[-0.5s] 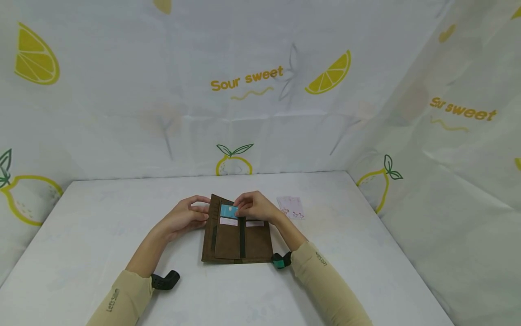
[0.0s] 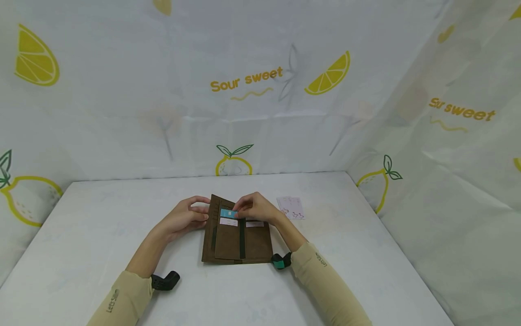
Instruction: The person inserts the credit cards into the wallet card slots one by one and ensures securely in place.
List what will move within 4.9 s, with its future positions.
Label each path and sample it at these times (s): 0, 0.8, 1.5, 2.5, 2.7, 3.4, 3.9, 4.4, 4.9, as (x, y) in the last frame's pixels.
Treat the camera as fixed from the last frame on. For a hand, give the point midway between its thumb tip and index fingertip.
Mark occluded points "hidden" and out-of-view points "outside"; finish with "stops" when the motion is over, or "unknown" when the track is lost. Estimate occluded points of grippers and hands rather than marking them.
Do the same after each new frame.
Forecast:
pink patterned credit card: (284, 208) (284, 208) hidden (285, 207) (286, 208) (287, 206) (275, 201) (264, 200) (257, 200)
right hand: (239, 215) (240, 214) (255, 203) (293, 201) (293, 202) (293, 199) (283, 190) (271, 191) (264, 193)

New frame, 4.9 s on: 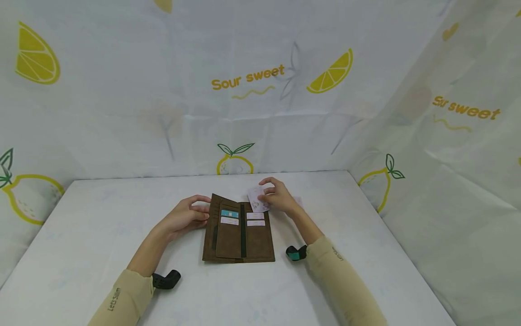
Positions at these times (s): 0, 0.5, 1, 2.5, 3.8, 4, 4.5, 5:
pink patterned credit card: (258, 199) (253, 200) (255, 201) (255, 207) stops
right hand: (265, 192) (261, 193) (263, 195) (266, 207) (269, 203) (278, 199) (298, 197) (303, 203)

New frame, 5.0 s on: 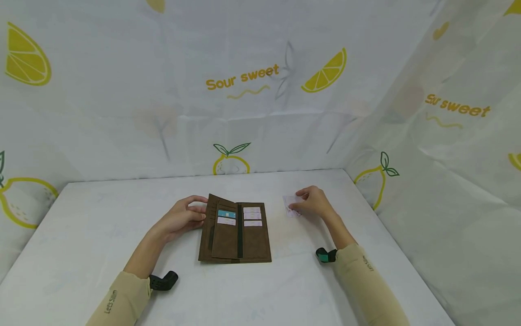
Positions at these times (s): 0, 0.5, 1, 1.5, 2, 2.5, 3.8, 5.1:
pink patterned credit card: (293, 206) (292, 205) (282, 201) (258, 196) (243, 197) (236, 197) (228, 200) (227, 207)
right hand: (300, 201) (301, 201) (290, 194) (269, 189) (252, 190) (245, 190) (239, 196) (239, 208)

